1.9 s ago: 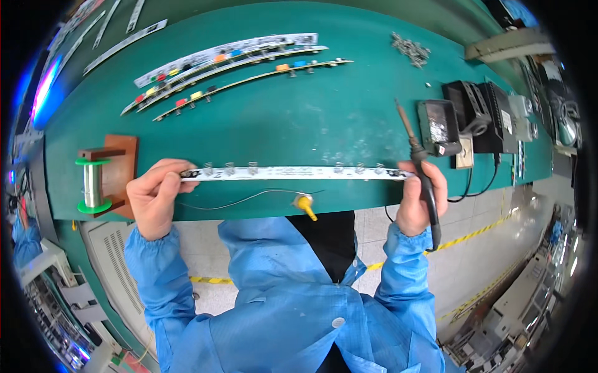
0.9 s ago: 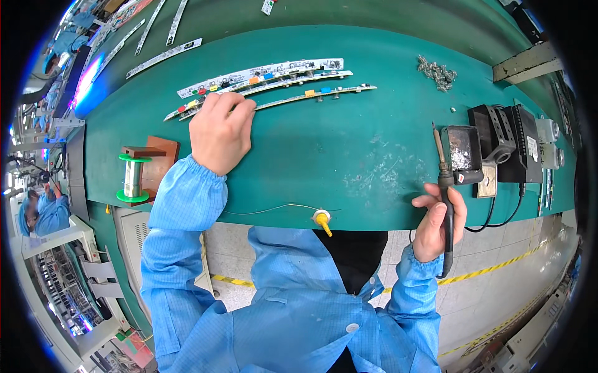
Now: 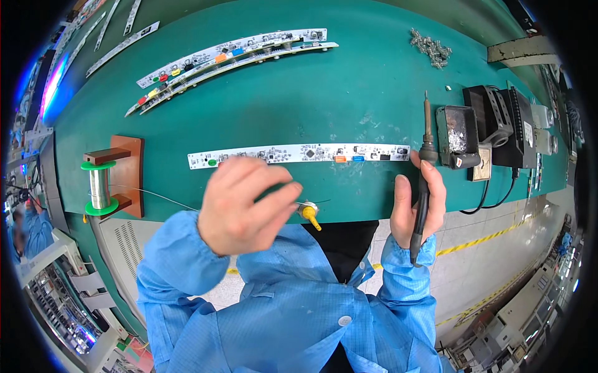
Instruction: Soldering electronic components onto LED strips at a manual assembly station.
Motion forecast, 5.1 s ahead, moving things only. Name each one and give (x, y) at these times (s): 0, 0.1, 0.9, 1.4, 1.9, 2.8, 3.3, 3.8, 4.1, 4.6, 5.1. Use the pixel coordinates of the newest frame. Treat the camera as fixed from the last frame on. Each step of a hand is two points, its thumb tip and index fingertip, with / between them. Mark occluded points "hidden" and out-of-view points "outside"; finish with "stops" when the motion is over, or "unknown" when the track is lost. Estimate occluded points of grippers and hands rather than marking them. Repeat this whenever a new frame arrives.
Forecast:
soldering iron: (427, 163) (420, 160) (426, 190) (478, 191) (474, 190) (481, 183) (495, 178) (491, 189) (485, 188) (425, 193) (415, 149)
white LED circuit strip: (301, 153) (298, 153) (315, 156) (315, 156) (315, 156) (315, 156) (315, 156) (315, 156) (315, 156) (315, 156) (306, 147)
thin solder wire: (182, 204) (190, 209) (189, 199) (233, 204) (276, 208) stops
small metal spring: hidden hidden hidden hidden hidden (454, 109) (463, 187) (457, 189) (445, 192) hidden hidden
small metal spring: hidden hidden hidden hidden hidden hidden hidden hidden (445, 74) (370, 199) (333, 197)
left hand: (280, 202)/(293, 188) (287, 205)/(300, 195) (296, 196)/(288, 199) (396, 94)/(413, 87) (426, 67)/(427, 61) (451, 117)/(458, 108) (455, 187)/(478, 184) (443, 84)/(450, 77) (443, 84)/(451, 76) (370, 204)/(370, 193) (325, 198)/(333, 185)
right hand: (401, 178)/(422, 160) (399, 177)/(418, 159) (401, 215)/(414, 193) (449, 198)/(482, 195) (442, 202)/(476, 195) (449, 195)/(484, 186) (452, 199)/(499, 183) (446, 198)/(492, 192) (435, 203)/(488, 198) (356, 210)/(422, 222) (383, 175)/(408, 146)

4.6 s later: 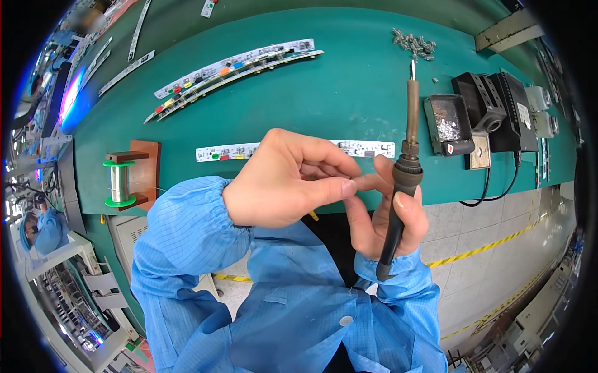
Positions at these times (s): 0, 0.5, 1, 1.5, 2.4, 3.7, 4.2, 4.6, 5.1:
soldering iron: (407, 173) (404, 138) (389, 159) (392, 162) (394, 162) (394, 161) (394, 162) (395, 158) (396, 140)
white LED circuit strip: (262, 151) (302, 149) (316, 165) (320, 166) (323, 166) (322, 164) (323, 165) (322, 167) (294, 161)
thin solder wire: (276, 199) (276, 199) (276, 199) (276, 199) (276, 199) (276, 199) (276, 199) (236, 195) (183, 188)
small metal spring: (355, 182) (321, 181) (326, 147) (320, 161) (323, 163) (318, 160) (321, 161) hidden hidden
left hand: (354, 186)/(356, 177) (313, 182)/(322, 171) (315, 148)/(327, 140) (309, 161)/(319, 158) (312, 164)/(321, 162) (310, 158)/(309, 157) (309, 164)/(312, 162) (307, 174)/(312, 167) (302, 201)/(307, 189)
right hand: (348, 197)/(399, 194) (377, 168)/(394, 135) (371, 184)/(374, 166) (380, 181)/(376, 168) (380, 179)/(379, 166) (380, 180)/(382, 167) (380, 183)/(380, 166) (380, 178)/(382, 159) (384, 162)/(387, 139)

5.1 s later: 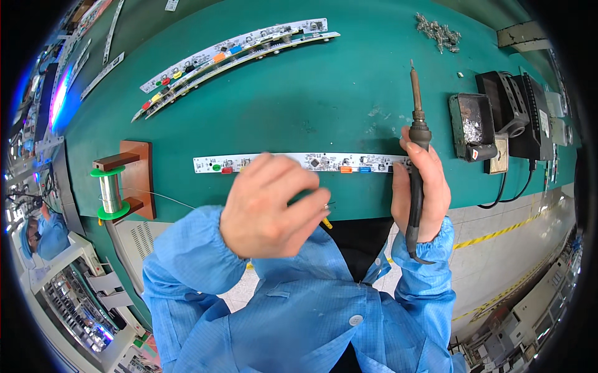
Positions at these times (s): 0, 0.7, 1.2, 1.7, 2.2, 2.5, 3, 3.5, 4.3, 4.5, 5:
soldering iron: (419, 142) (369, 234) (365, 227) (368, 222) (378, 223) (472, 220) (476, 191) (452, 173) (449, 168) stops
thin solder wire: (178, 200) (206, 201) (209, 197) (209, 195) (212, 194) (208, 194) (211, 200) (239, 186) stops
left hand: (313, 208)/(320, 197) (313, 180)/(314, 179) (314, 176)/(314, 175) (316, 173)/(317, 169) (318, 175)/(319, 171) (315, 178)/(315, 174) (321, 191)/(322, 185) (361, 174)/(365, 171) stops
right hand: (403, 164)/(411, 141) (366, 250)/(373, 239) (361, 242)/(368, 231) (362, 235)/(369, 223) (373, 240)/(381, 224) (452, 253)/(471, 225) (464, 214)/(478, 188) (469, 185)/(460, 166) (464, 174)/(454, 161) stops

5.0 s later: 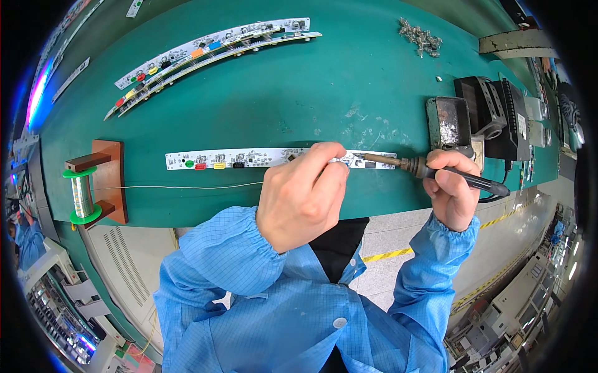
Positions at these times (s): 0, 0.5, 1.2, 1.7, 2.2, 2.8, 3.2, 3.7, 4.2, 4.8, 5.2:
soldering iron: (425, 169) (451, 185) (434, 162) (423, 165) (429, 171) (428, 172) (444, 169) (444, 167) (443, 164) (435, 165) (422, 153)
white LED circuit strip: (282, 157) (275, 155) (290, 151) (266, 166) (267, 172) (296, 165) (252, 154) outside stops
white LED circuit strip: (213, 60) (213, 60) (213, 60) (213, 60) (213, 60) (213, 60) (213, 60) (212, 62) (248, 153) (267, 93) (284, 164)
white LED circuit strip: (193, 59) (193, 59) (193, 59) (193, 59) (193, 59) (193, 59) (193, 59) (192, 63) (235, 142) (220, 76) (219, 70)
thin solder wire: (215, 187) (214, 186) (241, 200) stops
left hand: (337, 172)/(338, 174) (337, 178)/(337, 176) (181, 182)/(175, 165) (180, 175)/(174, 166) (167, 189)/(164, 169) (163, 177)/(160, 159) (134, 143)/(150, 149) (176, 85)/(174, 74) (211, 154)/(215, 147) (205, 123)/(207, 117) (242, 158)/(249, 150)
right hand: (443, 175)/(430, 159) (464, 205)/(462, 186) (414, 175)/(432, 151) (409, 171)/(420, 159) (401, 181)/(430, 173) (397, 185)/(426, 178) (424, 190)/(447, 171) (423, 186)/(447, 168) (418, 185)/(446, 166) (399, 184)/(436, 162) (392, 172)/(420, 150)

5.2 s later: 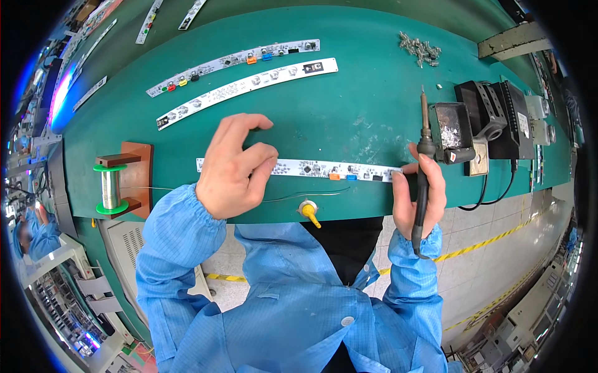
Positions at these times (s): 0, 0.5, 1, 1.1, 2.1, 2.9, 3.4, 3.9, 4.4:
soldering iron: (425, 157) (428, 158) (417, 201) (422, 202) (428, 180) (446, 187) (458, 183) (472, 175) (478, 172)
thin solder wire: (276, 199) (228, 211) (225, 197) (231, 197) (236, 190) (232, 191) (216, 195) (292, 199) (292, 199)
left hand: (264, 162)/(271, 155) (317, 215)/(327, 206) (328, 199)/(335, 194) (335, 195)/(340, 192) (349, 186)/(349, 185) (345, 187)/(346, 186) (338, 198)/(337, 193) (407, 67)/(405, 59) (401, 66)/(391, 67)
right hand: (399, 176)/(422, 153) (413, 187)/(429, 156) (422, 226)/(428, 203) (427, 221)/(431, 202) (445, 188)/(434, 172) (461, 210)/(455, 189) (453, 206)/(463, 183) (458, 204)/(473, 178) (459, 194)/(478, 173)

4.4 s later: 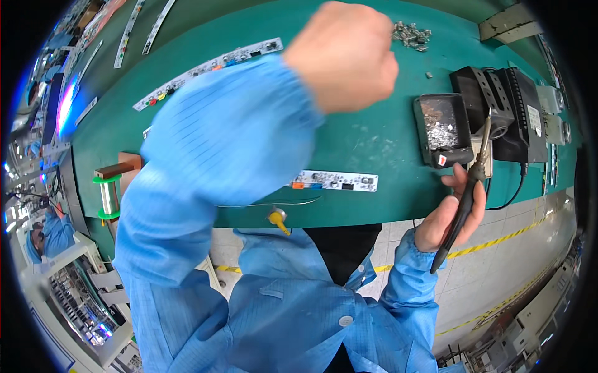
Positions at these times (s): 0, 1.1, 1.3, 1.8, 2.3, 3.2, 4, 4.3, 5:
soldering iron: (475, 179) (403, 194) (403, 195) (403, 195) (404, 194) (400, 187) (384, 143) (378, 190) (321, 231)
white LED circuit strip: (304, 179) (300, 189) (301, 191) (303, 191) (314, 190) (279, 186) (279, 173) (264, 175) (265, 171)
thin solder wire: (262, 204) (262, 204) (262, 204) (262, 204) (262, 204) (262, 204) (202, 198) (182, 208) (191, 200)
small metal spring: hidden (293, 186) (298, 187) (301, 185) (306, 187) (303, 184) hidden hidden hidden
left hand: (376, 57)/(366, 59) (281, 187)/(289, 183) (285, 187)/(295, 182) (288, 185)/(299, 180) (291, 194)/(303, 186) (290, 197)/(297, 183) (294, 210)/(298, 201) (278, 223)/(282, 217) (281, 189)/(278, 188)
right hand: (450, 203)/(476, 179) (376, 197)/(385, 208) (376, 199)/(385, 207) (375, 198)/(387, 206) (377, 198)/(388, 203) (375, 194)/(387, 194) (368, 169)/(374, 140) (360, 234)/(377, 198) (320, 244)/(320, 233)

